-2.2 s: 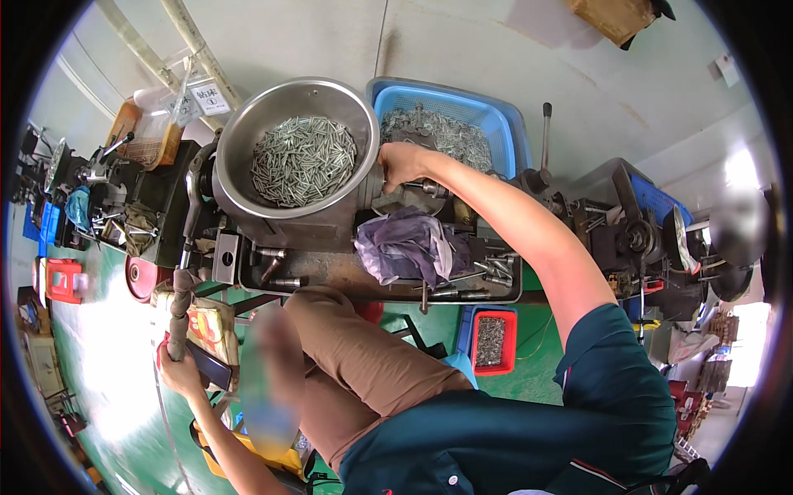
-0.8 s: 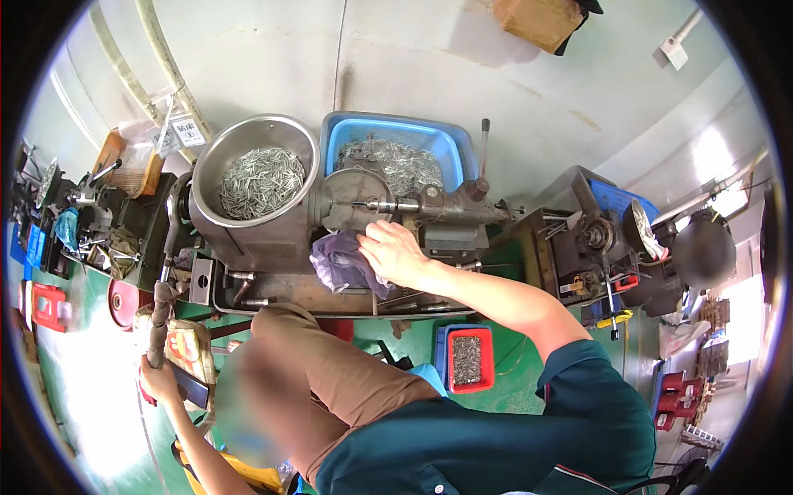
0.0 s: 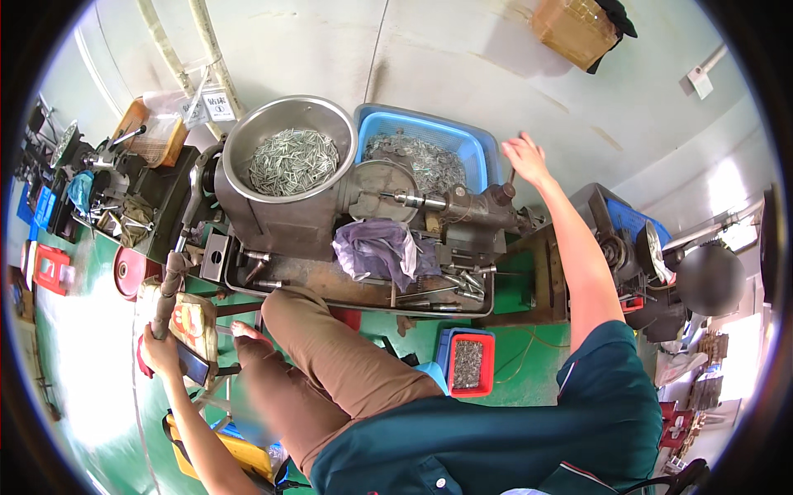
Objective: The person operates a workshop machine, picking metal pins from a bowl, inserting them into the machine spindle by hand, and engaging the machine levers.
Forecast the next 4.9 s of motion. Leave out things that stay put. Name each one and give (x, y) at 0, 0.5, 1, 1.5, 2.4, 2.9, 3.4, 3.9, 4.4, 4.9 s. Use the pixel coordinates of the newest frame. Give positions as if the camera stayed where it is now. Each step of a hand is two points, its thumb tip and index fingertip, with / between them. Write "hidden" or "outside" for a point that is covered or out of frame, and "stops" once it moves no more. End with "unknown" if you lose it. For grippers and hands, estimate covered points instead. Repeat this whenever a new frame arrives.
cloth-wrapped lever: (167, 297) (165, 300) (164, 302) (166, 301) (167, 299) (179, 305) (207, 312) stops
metal lever with black knob: (514, 166) (540, 214) (539, 218) (539, 219) (504, 149) stops
small metal pin: (363, 189) (363, 189) (363, 189) (363, 189) (363, 189) (363, 189) (362, 190) (403, 162) hidden hidden
left hand: (163, 331)/(148, 324) (161, 332)/(147, 326) (162, 332)/(148, 326) (161, 331)/(149, 325) (161, 331)/(148, 324) (176, 337)/(166, 339) (214, 348)/(199, 347) stops
right hand: (503, 145)/(507, 150) (543, 223)/(559, 234) (542, 226)/(559, 239) (542, 226)/(558, 240) (476, 166)/(481, 162) (378, 195)/(379, 192) (371, 194)/(372, 191) (409, 165)/(415, 161) (291, 154)/(309, 132) (299, 138)/(302, 134)

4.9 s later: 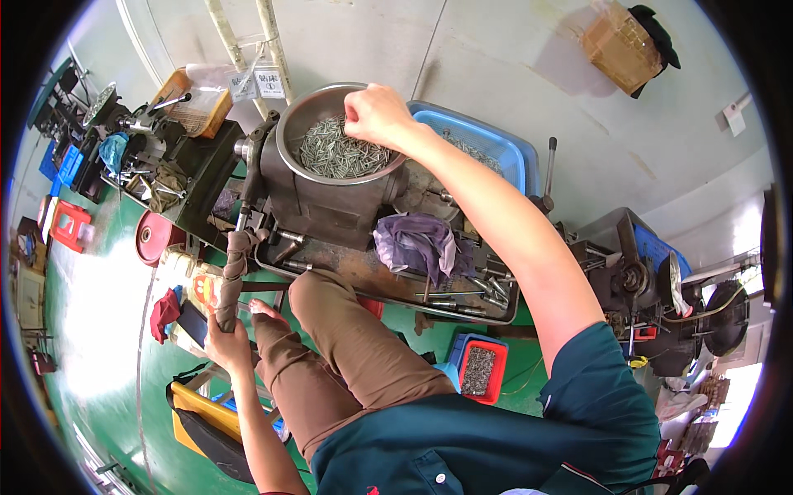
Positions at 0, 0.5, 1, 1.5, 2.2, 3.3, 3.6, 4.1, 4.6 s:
cloth-wrapped lever: (230, 282) (231, 283) (230, 283) (230, 284) (202, 269) (194, 265) stops
metal lever with black knob: (550, 165) (550, 165) (550, 165) (550, 165) (550, 165) (574, 233) (573, 234) (571, 234) (553, 170)
small metal pin: (346, 125) (428, 152) (412, 184) stops
left hand: (233, 319)/(221, 319) (232, 322)/(217, 315) (232, 320)/(218, 317) (233, 320)/(219, 317) (193, 301)/(183, 297) (183, 295)/(175, 295) stops
right hand: (354, 124)/(358, 120) (434, 157)/(430, 151) (419, 187)/(417, 181) (417, 186)/(417, 181) (476, 145)/(484, 146) (578, 242)/(590, 259) unknown

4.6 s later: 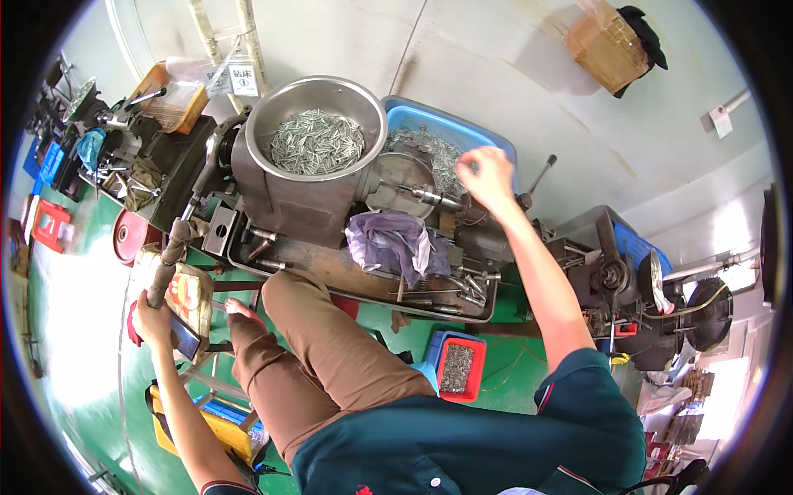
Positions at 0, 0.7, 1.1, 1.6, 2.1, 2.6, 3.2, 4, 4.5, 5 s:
cloth-wrapped lever: (167, 265) (197, 282) (199, 281) (200, 282) (198, 283) (195, 282) (198, 279) (199, 281) (198, 280) (208, 282)
small metal pin: (384, 182) (382, 181) (414, 156) hidden hidden hidden hidden hidden hidden hidden
small metal pin: hidden hidden hidden hidden (309, 122) (403, 121) (392, 176) (383, 179) stops
left hand: (156, 299)/(148, 294) (197, 320)/(186, 318) (197, 320)/(182, 314) (199, 319)/(188, 319) (197, 320)/(185, 321) (195, 320)/(183, 320) (198, 319)/(184, 315) (197, 319)/(186, 317) (197, 319)/(181, 311) (210, 322)/(194, 316)
right hand: (462, 169)/(464, 164) (387, 184)/(389, 182) (415, 162)/(418, 158) (320, 139)/(324, 108) (315, 122)/(315, 119) (412, 126)/(405, 123) (397, 182)/(399, 175) (393, 182)/(395, 176) stops

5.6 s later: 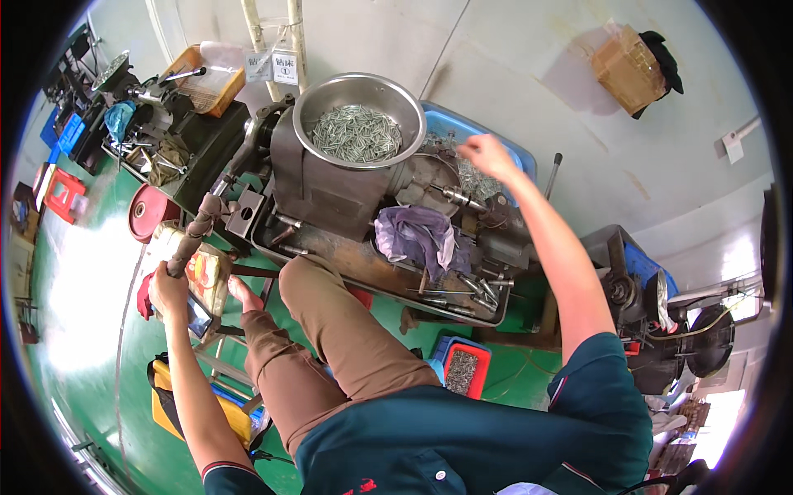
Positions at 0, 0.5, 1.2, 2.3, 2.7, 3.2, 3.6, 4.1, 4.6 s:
cloth-wrapped lever: (192, 238) (192, 238) (191, 239) (192, 239) (189, 241) (188, 240) (192, 239) (216, 256) (226, 258)
metal lever with black knob: (553, 176) (565, 218) (563, 237) (563, 237) (570, 221) (551, 173) stops
left hand: (175, 269)/(169, 268) (176, 271)/(170, 269) (176, 271)/(170, 270) (176, 271)/(170, 269) (176, 271)/(168, 270) (177, 272)/(167, 268) (178, 271)/(169, 270) (211, 293)/(198, 288) (223, 298)/(207, 291)
right hand: (459, 151)/(465, 155) (574, 215)/(577, 220) (571, 247)/(581, 264) (569, 250)/(579, 266) (578, 223)/(592, 221) (435, 164)/(438, 159) (423, 178)/(425, 176) stops

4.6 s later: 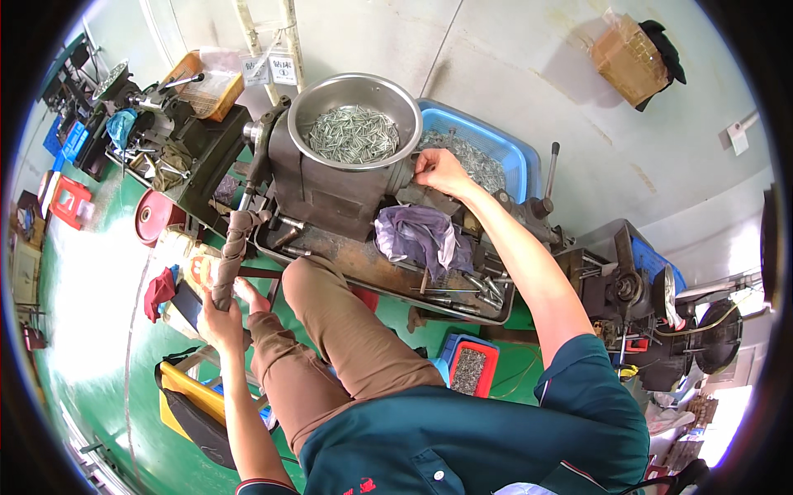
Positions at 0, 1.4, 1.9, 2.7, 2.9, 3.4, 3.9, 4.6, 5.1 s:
right hand: (419, 180)/(421, 175) (428, 112)/(420, 106) (364, 140)/(367, 125) (372, 148)/(372, 143) (370, 146)/(371, 143) (369, 143)/(369, 140) stops

